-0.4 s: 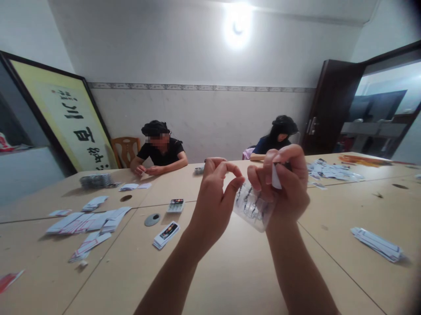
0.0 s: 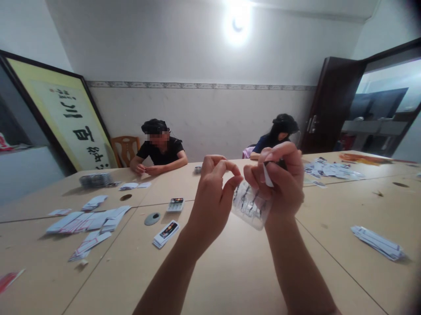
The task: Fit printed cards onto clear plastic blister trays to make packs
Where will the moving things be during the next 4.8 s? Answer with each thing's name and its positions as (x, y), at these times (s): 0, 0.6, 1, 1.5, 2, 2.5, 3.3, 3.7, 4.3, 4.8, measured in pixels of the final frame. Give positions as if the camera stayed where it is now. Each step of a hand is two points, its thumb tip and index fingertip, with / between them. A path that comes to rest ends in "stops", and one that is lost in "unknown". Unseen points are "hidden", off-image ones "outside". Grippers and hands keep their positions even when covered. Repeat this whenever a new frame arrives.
clear plastic blister tray: (251, 205) (256, 202) (255, 204) (253, 205) (244, 203) (247, 201) (237, 209) (237, 213) hidden hidden
small white paper slip: (268, 177) (282, 157) (282, 161) (278, 174) (254, 186) (268, 179) (259, 184) (258, 186) hidden hidden
left hand: (241, 175)/(241, 179) (235, 173)/(229, 178) (242, 180)/(237, 182) (241, 178)/(239, 182) (240, 177)/(239, 181) (219, 173)/(217, 175) (31, 180)/outside (101, 170)/(63, 170) unknown
right hand: (262, 164)/(271, 165) (287, 150)/(278, 151) (282, 153)/(278, 153) (272, 162)/(278, 164) (253, 172)/(263, 174) (265, 166)/(275, 168) (256, 173)/(265, 173) (254, 176)/(262, 174) unknown

